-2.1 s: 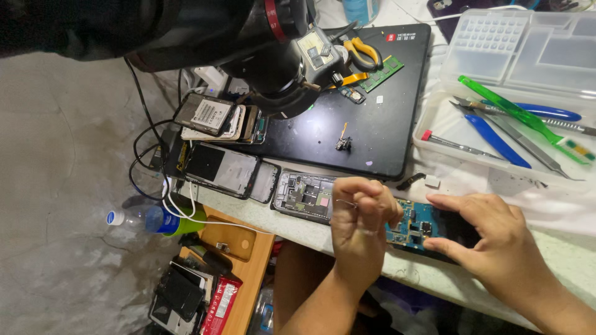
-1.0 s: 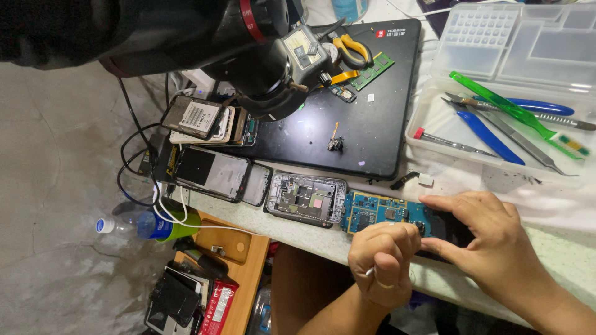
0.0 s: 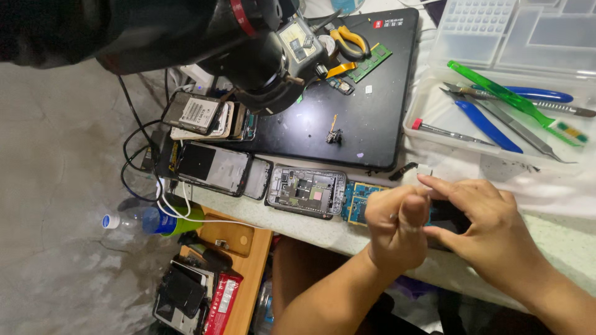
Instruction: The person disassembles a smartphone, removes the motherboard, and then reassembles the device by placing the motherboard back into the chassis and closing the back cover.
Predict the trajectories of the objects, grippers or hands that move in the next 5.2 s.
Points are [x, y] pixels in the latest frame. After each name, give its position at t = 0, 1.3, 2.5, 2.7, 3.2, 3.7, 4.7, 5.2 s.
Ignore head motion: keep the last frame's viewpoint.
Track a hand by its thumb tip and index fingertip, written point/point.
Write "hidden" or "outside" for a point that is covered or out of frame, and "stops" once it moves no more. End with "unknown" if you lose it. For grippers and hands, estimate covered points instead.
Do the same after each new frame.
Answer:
blue phone motherboard: [377, 203] [385, 205] [387, 201] [388, 200] [377, 203] [382, 211] [393, 202] [387, 201]
thin metal pry tool: hidden [357, 230] hidden hidden [408, 214] [401, 151] [366, 197] [349, 219]
left hand: [417, 199]/[425, 215] [364, 217]/[384, 231] [361, 214]/[382, 229] [367, 212]/[388, 228] [431, 209]/[434, 217] [417, 138]/[418, 173] [324, 194]/[352, 206] [333, 237]/[336, 228]
right hand: [428, 236]/[425, 179] [424, 239]/[424, 185] [419, 238]/[425, 187] [420, 237]/[425, 187] [430, 235]/[437, 187] [416, 241]/[466, 144] [419, 230]/[436, 167] [424, 232]/[428, 207]

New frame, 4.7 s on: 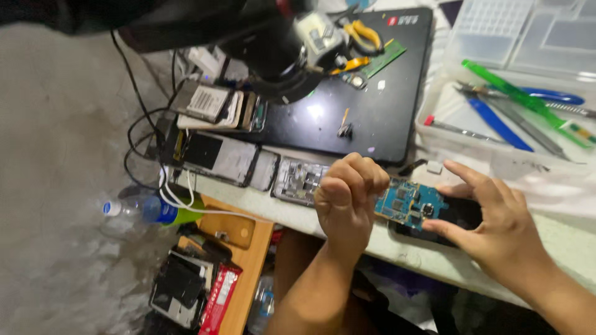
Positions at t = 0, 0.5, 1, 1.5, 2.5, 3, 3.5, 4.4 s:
thin metal pry tool: [383, 195] [365, 216] [377, 209] hidden hidden hidden [405, 244] [402, 247]
left hand: [345, 189]/[370, 203] [347, 233]/[352, 224] [361, 219]/[362, 214] [395, 222]/[392, 218] [417, 222]/[401, 220] [433, 240]/[416, 230] [416, 237]/[417, 216] [417, 236]/[416, 215]
right hand: [431, 231]/[451, 169] [436, 233]/[441, 208] [434, 236]/[440, 210] [433, 235]/[438, 210] [440, 233]/[441, 207] [445, 231]/[445, 212] [439, 233]/[440, 211] [437, 234]/[439, 210]

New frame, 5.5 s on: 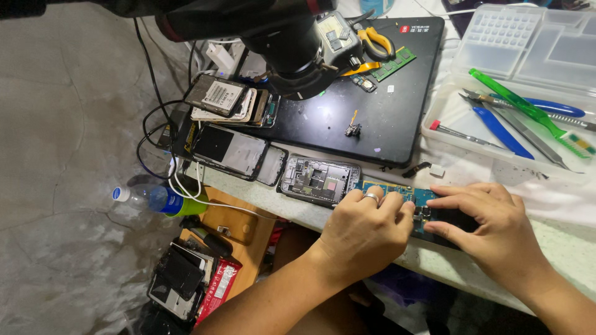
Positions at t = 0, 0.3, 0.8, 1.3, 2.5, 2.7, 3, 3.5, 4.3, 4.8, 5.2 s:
blue phone motherboard: [398, 198] [397, 197] [414, 205] [434, 205] [420, 191] [421, 191] [422, 190] [428, 176] [422, 194] [420, 191] [415, 196]
thin metal pry tool: hidden hidden [383, 236] [393, 231] hidden hidden hidden hidden [373, 223] [375, 227] [377, 230]
black smartphone: [450, 222] [450, 222] [435, 226] [447, 231] [425, 217] [425, 223] stops
small black camera module: [425, 212] [425, 212] [428, 218] [439, 233] [398, 213] stops
left hand: [402, 219]/[399, 211] [403, 217]/[402, 206] [395, 239]/[392, 212] [411, 239]/[406, 207] [366, 215]/[365, 215] [368, 211]/[367, 211] [375, 208]/[370, 210] [419, 227]/[400, 216] [378, 235]/[377, 210] [389, 238]/[387, 220] [370, 249]/[376, 217]
right hand: [431, 230]/[435, 207] [430, 231]/[436, 206] [443, 258]/[436, 221] [450, 268]/[441, 213] [406, 238]/[414, 201] [406, 238]/[414, 199] [406, 237]/[414, 198] [413, 236]/[419, 199] [406, 236]/[415, 198] [411, 236]/[414, 199] [403, 239]/[411, 202]

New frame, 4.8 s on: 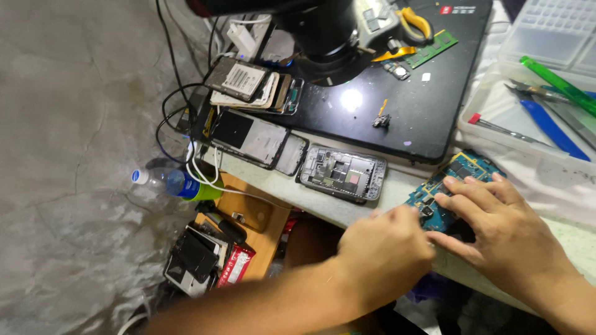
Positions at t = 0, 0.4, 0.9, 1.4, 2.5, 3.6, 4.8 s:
blue phone motherboard: [452, 190] [447, 195] [458, 188] [452, 193] [453, 192] [470, 181] [458, 200]
thin metal pry tool: [402, 226] [403, 229] [400, 227] [397, 225] [402, 224] hidden [430, 198]
small black camera module: [426, 211] [426, 211] [424, 214] [421, 217] [422, 214] hidden [463, 184]
left hand: [416, 239]/[415, 220] [394, 249]/[403, 216] [421, 236]/[416, 238] [389, 240]/[405, 214] [387, 237]/[406, 218] [436, 234]/[434, 231] [446, 199]/[445, 180]
right hand: [438, 238]/[445, 198] [431, 240]/[442, 201] [439, 224]/[424, 201] [438, 227]/[424, 205] [434, 220]/[426, 203] [442, 226]/[435, 215] [483, 186]/[465, 178]

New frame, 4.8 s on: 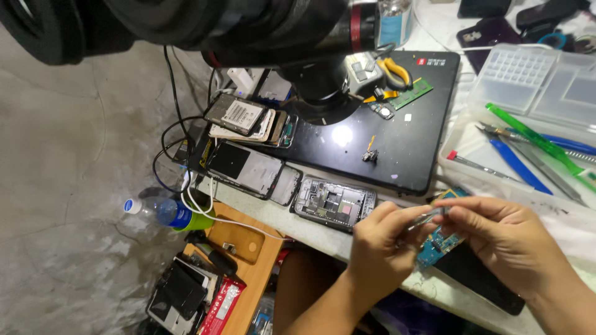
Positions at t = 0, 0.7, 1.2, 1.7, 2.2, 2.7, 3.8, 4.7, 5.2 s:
thin metal pry tool: [417, 223] [426, 230] [363, 194] [399, 211] [377, 215] [376, 221] [385, 233] [369, 221] [369, 229]
small black camera module: [445, 211] [456, 216] [442, 224] [432, 219] [440, 219] [431, 228] outside hidden hidden
left hand: [431, 225]/[429, 207] [444, 223]/[445, 209] [390, 194]/[387, 197] [422, 219]/[423, 219] [404, 221]/[403, 215] [403, 231]/[397, 230] [407, 233]/[396, 245] [390, 225]/[389, 238] [388, 231]/[390, 240]
right hand: [462, 213]/[446, 206] [463, 218]/[444, 217] [453, 227]/[453, 229] [437, 237]/[430, 212] [445, 231]/[439, 215] [438, 236]/[437, 223] outside [458, 245]/[455, 204] [443, 257]/[453, 206]

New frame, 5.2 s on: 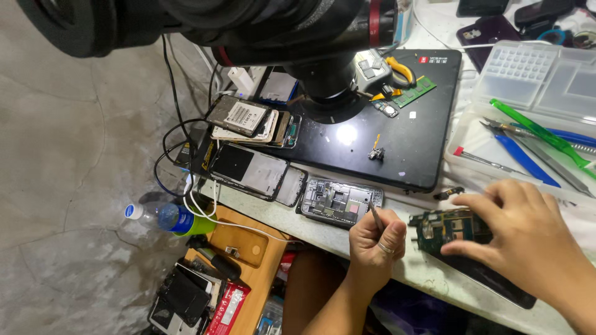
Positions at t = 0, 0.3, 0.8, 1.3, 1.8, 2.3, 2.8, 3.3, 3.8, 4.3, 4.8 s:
blue phone motherboard: [456, 231] [483, 233] [475, 248] [469, 250] [474, 234] [466, 224] [460, 216] [417, 215] [438, 212] hidden hidden
thin metal pry tool: [378, 223] [381, 221] [411, 221] [408, 221] [399, 225] [410, 228] [414, 229] [383, 216] [385, 217] [384, 217] [379, 220]
black smartphone: [482, 268] [482, 268] [482, 268] [482, 268] [482, 268] [482, 268] [482, 268] [482, 268] [482, 268] [482, 268] [481, 256]
left hand: [397, 224]/[399, 233] [402, 224]/[399, 236] [444, 230]/[430, 213] [434, 226]/[424, 220] [427, 223]/[423, 221] [433, 227]/[431, 225] [442, 235]/[438, 221] [406, 217]/[417, 214] [409, 221]/[418, 214] [408, 220]/[415, 217] [410, 222]/[409, 223]
right hand: [450, 250]/[458, 200] [490, 226]/[494, 206] [482, 243]/[477, 227] [469, 245]/[466, 227] [491, 231]/[477, 216] [496, 221]/[471, 212] [489, 229]/[475, 209] [456, 250]/[457, 207] [477, 242]/[465, 224] [522, 237]/[535, 210] [483, 294]/[498, 228]

